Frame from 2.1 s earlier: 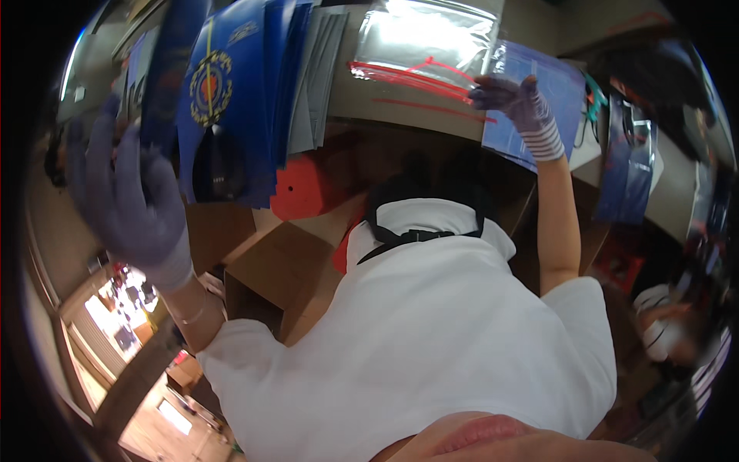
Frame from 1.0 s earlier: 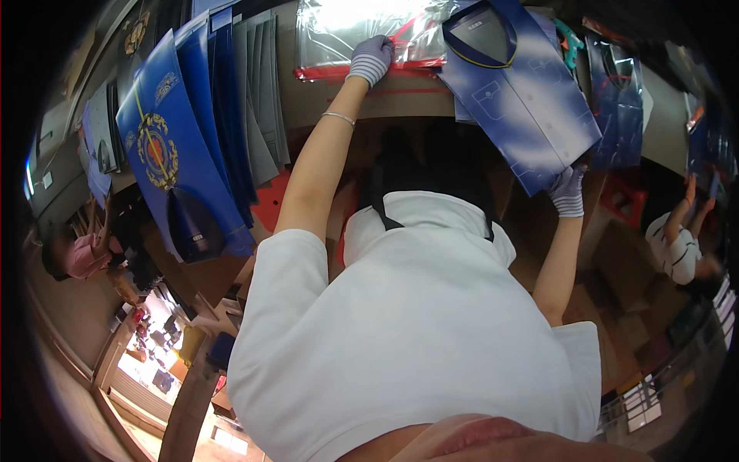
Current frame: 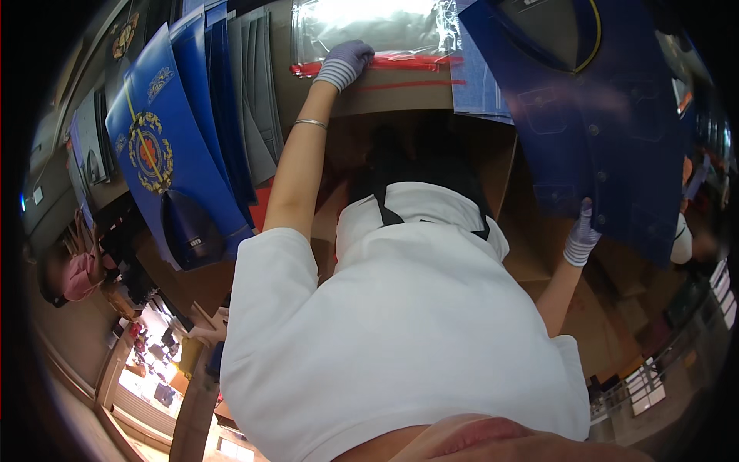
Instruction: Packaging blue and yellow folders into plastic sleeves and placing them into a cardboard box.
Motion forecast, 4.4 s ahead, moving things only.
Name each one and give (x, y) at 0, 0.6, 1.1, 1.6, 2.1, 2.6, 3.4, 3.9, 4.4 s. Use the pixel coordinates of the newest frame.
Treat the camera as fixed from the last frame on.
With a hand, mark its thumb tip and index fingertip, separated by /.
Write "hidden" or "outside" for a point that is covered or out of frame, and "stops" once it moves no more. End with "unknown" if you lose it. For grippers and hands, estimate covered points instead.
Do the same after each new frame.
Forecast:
navy shirt-print folder: (591, 125) (482, 111) (475, 179) (482, 130) (481, 122) (438, 103) (443, 90) (489, 89) (381, 40)
clear plastic sleeve with red strip: (373, 28) (355, 28) (377, 32) (359, 37) (367, 40) (391, 24) (441, 82) (489, 101) (382, 41)
left hand: (368, 57)/(370, 51) outside (371, 39)/(358, 39) (344, 73)/(339, 69) (350, 82)/(349, 77) (352, 61)/(353, 62) (393, 154)/(393, 158) (411, 207)/(413, 208) (386, 133)/(394, 127)
right hand: (586, 199)/(598, 190) (510, 183)/(517, 170) (547, 235)/(544, 215) (517, 193)/(519, 182) (511, 190)/(510, 182) (456, 192)/(453, 200) (511, 139)/(512, 136) (598, 161)/(596, 145) (452, 120)/(450, 111)

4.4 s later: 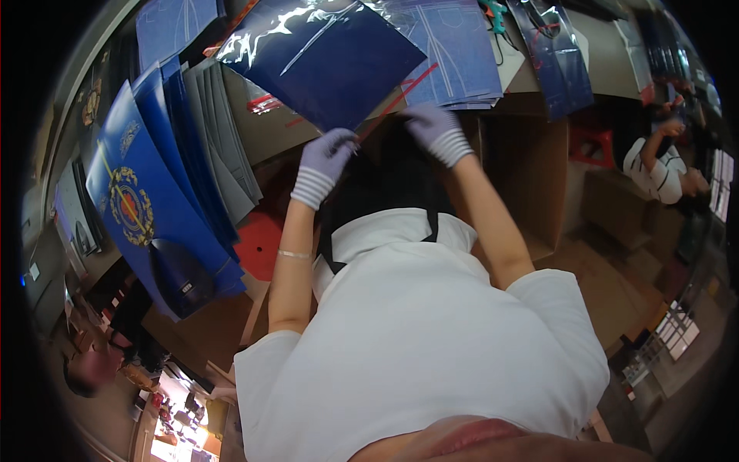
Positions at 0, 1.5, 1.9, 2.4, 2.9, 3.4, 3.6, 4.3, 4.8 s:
navy shirt-print folder: (326, 58) (329, 58) (332, 57) (330, 54) (323, 54) (310, 60) (307, 60) (335, 70) (360, 92)
clear plastic sleeve with red strip: (326, 58) (329, 58) (332, 57) (330, 54) (323, 54) (310, 60) (307, 60) (346, 68) (360, 92)
light blue jeans-print sheet: (453, 52) (513, 107) (478, 114) (476, 96) (494, 121) (473, 115) (484, 118) (396, 82) (323, 97)
left hand: (349, 145)/(356, 138) (365, 78)/(361, 76) (375, 61)/(371, 60) (381, 56)/(377, 56) (381, 55)/(379, 55) (377, 44)/(373, 45) (369, 42)/(367, 41) (379, 80)/(376, 74) (326, 157)/(336, 159)
right hand: (411, 120)/(407, 111) (581, 147)/(581, 142) (526, 155)/(522, 153) (510, 155)/(508, 153) (555, 159)/(551, 150) (536, 158)/(535, 153) (550, 163)/(549, 157) (451, 71)/(449, 73) (384, 139)/(379, 130)

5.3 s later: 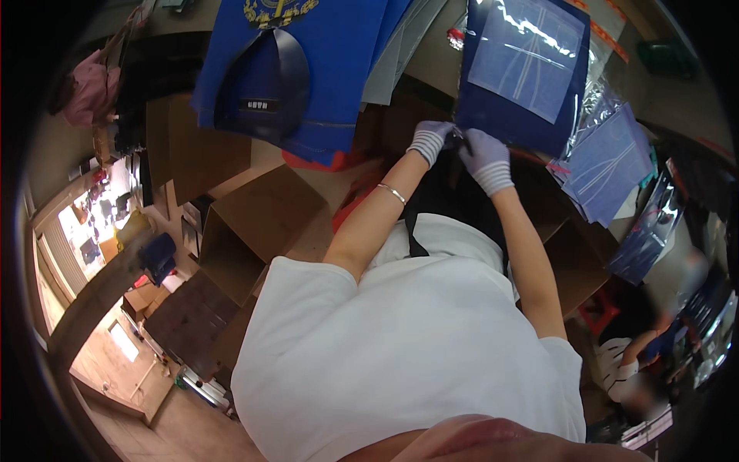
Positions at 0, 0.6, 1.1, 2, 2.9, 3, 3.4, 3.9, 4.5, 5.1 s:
navy shirt-print folder: (522, 79) (488, 89) (497, 69) (653, 257) (636, 221) (636, 223) (666, 278) (615, 290) (515, 219) (515, 217)
clear plastic sleeve with red strip: (522, 79) (488, 89) (497, 69) (653, 257) (636, 221) (636, 223) (666, 278) (615, 290) (515, 219) (515, 217)
light blue jeans-print sheet: (527, 55) (494, 68) (504, 50) (634, 272) (639, 241) (640, 243) (663, 292) (609, 300) (505, 228) (515, 215)
stack of sleeved navy folders: (649, 229) (649, 229) (649, 229) (649, 229) (633, 225) (633, 226) (666, 281) (616, 292) (513, 217) (513, 218)
left hand: (451, 122)/(456, 127) (422, 98)/(442, 107) (411, 61)/(434, 62) (666, 237)/(667, 217) (630, 212)/(628, 203) (635, 223)/(634, 210) (678, 254)/(687, 240) (636, 281)/(641, 274) (538, 248)/(546, 243) (536, 251)/(541, 252)
right hand: (465, 147)/(468, 138) (476, 196)/(475, 182) (544, 101)/(556, 108) (642, 232)/(652, 234) (659, 248)/(659, 250) (661, 247)/(660, 250) (670, 315)/(674, 315) (588, 329)/(592, 327) (502, 243)/(500, 240) (500, 227)/(497, 228)

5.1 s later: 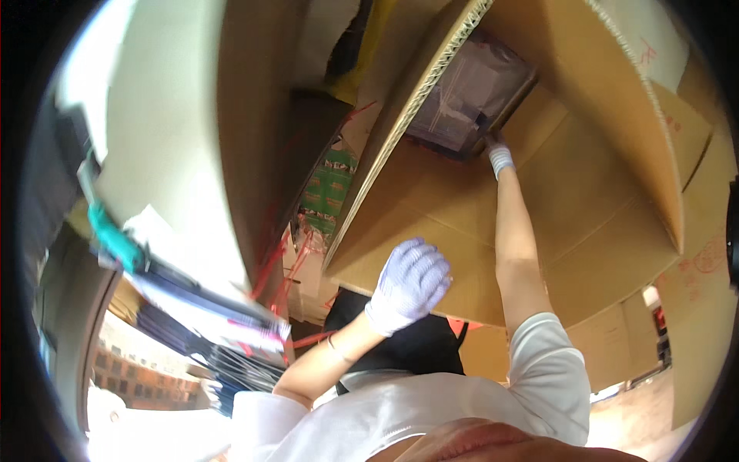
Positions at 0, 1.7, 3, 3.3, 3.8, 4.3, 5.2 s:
blue folder with yellow emblem: hidden (256, 450) (261, 384) (274, 398) (277, 399) (293, 386) (297, 394)
clear plastic sleeve with red strip: hidden hidden (221, 334) (217, 322) (217, 336) (216, 328) (202, 367)
left hand: (443, 280)/(446, 267) outside (231, 323)/(227, 317) (225, 311)/(227, 302) (215, 324)/(223, 317) (218, 315)/(217, 307) (202, 366)/(206, 361)
right hand: (484, 134)/(489, 131) (229, 441)/(221, 435) (365, 461)/(358, 454) outside outside outside outside

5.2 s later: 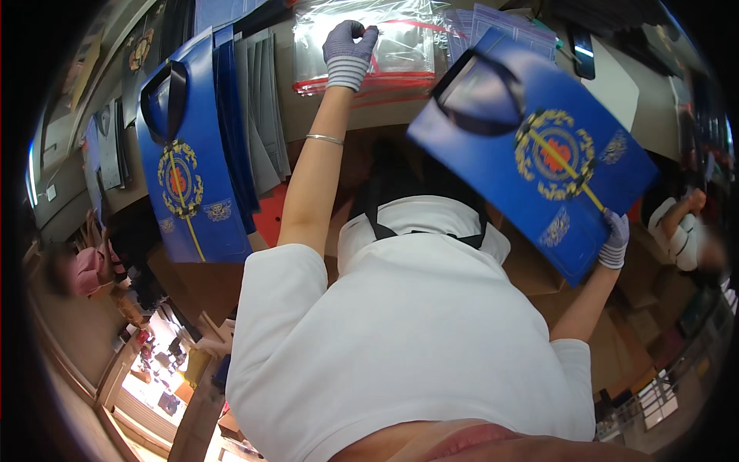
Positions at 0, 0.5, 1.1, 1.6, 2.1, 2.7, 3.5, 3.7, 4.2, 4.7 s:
blue folder with yellow emblem: (537, 152) (484, 125) (495, 117) (496, 106) (498, 102) (499, 99) (433, 95) (436, 94) (425, 89) (458, 83)
clear plastic sleeve with red strip: (369, 29) (372, 37) (369, 41) (359, 42) (355, 43) (354, 40) (385, 35) (403, 25) (418, 71) (457, 93)
light blue jeans-print sheet: (516, 35) (516, 35) (516, 35) (516, 35) (516, 35) (516, 35) (516, 35) (516, 35) (516, 35) (524, 65)
left hand: (373, 29)/(361, 32) (374, 69)/(363, 65) (359, 81)/(353, 77) (363, 69)/(357, 69) (368, 60)/(363, 61) (374, 49)/(369, 50) (346, 56)/(348, 55) (353, 53)/(352, 53) (374, 137)/(372, 139) (390, 180)/(395, 178)
right hand: (603, 209)/(599, 200) (543, 173)/(537, 166) (543, 176)/(539, 164) (545, 164)/(542, 153) (547, 162)/(544, 151) (547, 158)/(543, 149) (490, 117)/(487, 124) (482, 14)/(486, 13) (498, 115)/(500, 113) (531, 169)/(529, 139)

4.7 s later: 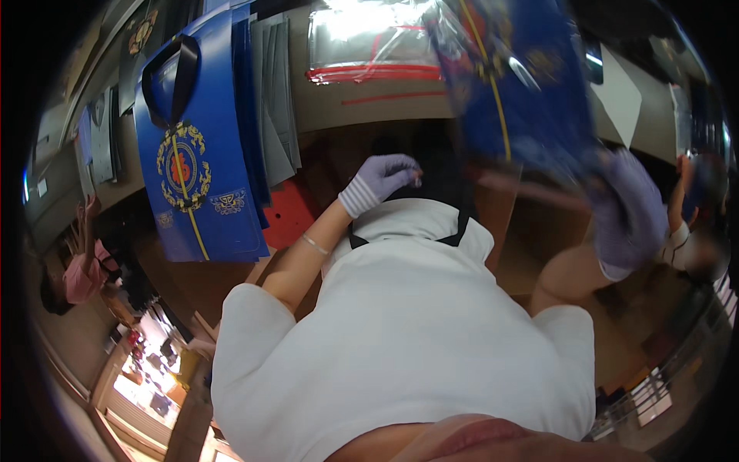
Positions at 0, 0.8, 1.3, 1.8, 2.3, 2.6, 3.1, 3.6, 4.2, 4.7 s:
blue folder with yellow emblem: (514, 81) (400, 38) (419, 32) (385, 37) (431, 81) (442, 85) (420, 84) (411, 91) (394, 92) (395, 65)
clear plastic sleeve with red strip: (514, 90) (404, 41) (421, 34) (392, 38) (431, 76) (441, 83) (418, 84) (408, 92) (391, 92) (394, 64)
light blue jeans-print sheet: (539, 76) (538, 93) (599, 116) (478, 121) (434, 78) (433, 62) (405, 67) (400, 75) (382, 75) (382, 49)
left hand: (412, 174)/(416, 173) (414, 89)/(411, 80) (434, 49)/(434, 50) (442, 67)/(442, 63) (427, 88)/(431, 84) (425, 85)/(428, 80) (353, 130)/(364, 134) (367, 131)/(372, 131) (347, 126)/(367, 125) (310, 115)/(327, 99)
right hand: (575, 167)/(579, 140) (578, 119)/(582, 113) (618, 166)/(619, 162) (525, 154)/(524, 152) (493, 96)/(485, 86) (464, 102)/(452, 89) (406, 144)/(409, 137) (376, 142)/(381, 134) (436, 185)/(430, 174) (458, 51)/(462, 49)

